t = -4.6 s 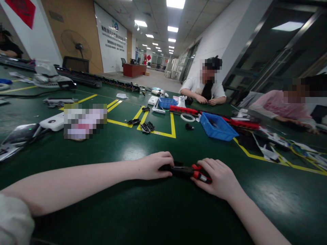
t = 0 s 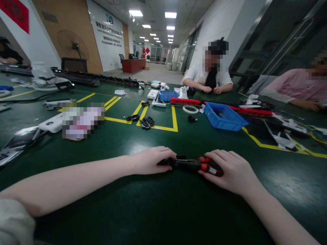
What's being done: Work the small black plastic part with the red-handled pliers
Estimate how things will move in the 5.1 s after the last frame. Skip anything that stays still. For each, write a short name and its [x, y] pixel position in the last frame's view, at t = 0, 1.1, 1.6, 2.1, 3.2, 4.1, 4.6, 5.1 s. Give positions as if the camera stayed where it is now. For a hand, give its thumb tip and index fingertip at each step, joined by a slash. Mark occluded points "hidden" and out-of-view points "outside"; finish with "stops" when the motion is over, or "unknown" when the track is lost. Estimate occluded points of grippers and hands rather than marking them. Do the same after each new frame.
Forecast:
red-handled pliers: [203, 164] [207, 157] stops
small black plastic part: [172, 161] [180, 164] [177, 161] [177, 163] [173, 149] [175, 158] [176, 160] [174, 162]
left hand: [169, 169]/[177, 162] [169, 166]/[175, 165] [172, 164]/[173, 162] [176, 163]/[174, 161] [172, 149]/[172, 148] [175, 165]/[179, 159] [177, 169]/[183, 160] [178, 170]/[181, 167]
right hand: [202, 169]/[205, 158] [193, 168]/[185, 156] unknown

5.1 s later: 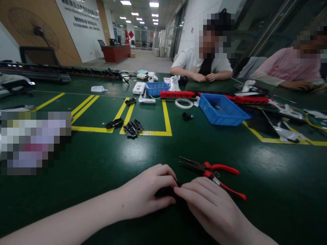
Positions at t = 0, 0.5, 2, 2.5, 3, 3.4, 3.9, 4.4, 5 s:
red-handled pliers: [208, 170] [208, 170] [208, 170] [206, 170] [202, 177] [203, 176] [203, 175] [201, 162] [197, 172]
small black plastic part: [169, 192] [169, 192] [168, 188] [156, 157] [160, 162] stops
left hand: [175, 202]/[178, 196] [174, 202]/[177, 195] [172, 193]/[175, 188] [154, 164]/[155, 161] [155, 166]/[157, 165] [155, 164]/[158, 163] [154, 165]/[159, 162] [158, 168]/[158, 161] [155, 162]/[158, 161]
right hand: [189, 196]/[174, 191] [188, 196]/[174, 192] [185, 196]/[175, 191] [199, 176]/[199, 159] [193, 180]/[187, 166] [195, 184]/[193, 161] [216, 189]/[208, 160] [216, 171]/[240, 131] [211, 160]/[209, 148]

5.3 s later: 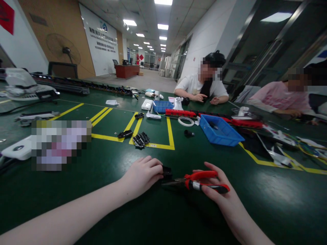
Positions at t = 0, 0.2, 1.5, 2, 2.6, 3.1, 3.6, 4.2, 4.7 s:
red-handled pliers: [191, 181] [185, 180] [181, 171] stops
left hand: [160, 174]/[162, 174] [161, 175]/[162, 174] [157, 157]/[162, 166] [160, 176]/[165, 165] [165, 183]/[170, 164] [166, 189]/[167, 169] [166, 189]/[167, 176] [166, 188]/[167, 176] [165, 181]/[165, 171]
right hand: [202, 179]/[205, 162] [196, 191]/[197, 166] [168, 164]/[163, 164] [168, 168]/[165, 173] [173, 169]/[171, 174] [175, 172]/[172, 177] [175, 173]/[171, 178] [174, 172]/[170, 178] [169, 172]/[166, 176]

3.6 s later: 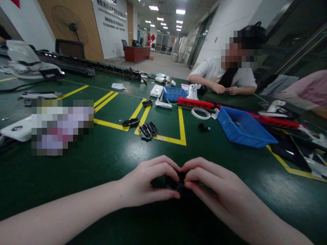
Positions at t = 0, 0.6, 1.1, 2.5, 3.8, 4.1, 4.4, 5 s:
small black plastic part: [177, 182] [177, 182] [173, 175] [177, 178] [175, 180] [173, 179] stops
left hand: [178, 201]/[180, 183] [178, 199]/[180, 183] [177, 188]/[177, 175] [178, 196]/[174, 182] [180, 197]/[179, 180] [180, 194]/[179, 177] [181, 196]/[180, 174] [180, 193]/[179, 173]
right hand: [192, 181]/[186, 186] [191, 181]/[184, 186] [184, 179]/[179, 182] [192, 179]/[187, 182] [191, 183]/[182, 183] [185, 179]/[178, 183] [184, 177]/[180, 182] [184, 175]/[182, 180]

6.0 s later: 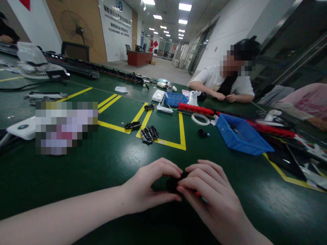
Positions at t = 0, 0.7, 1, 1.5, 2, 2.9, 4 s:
left hand: [180, 203]/[180, 178] [179, 197]/[181, 180] [180, 197]/[181, 177] [175, 193]/[180, 178] [174, 190]/[180, 180] [176, 197]/[179, 166] [181, 204]/[182, 174]
right hand: [184, 183]/[181, 189] [182, 183]/[181, 188] [183, 179]/[181, 183] [180, 183]/[178, 187] [178, 186]/[179, 191] [195, 185]/[186, 183] [187, 185]/[182, 191]

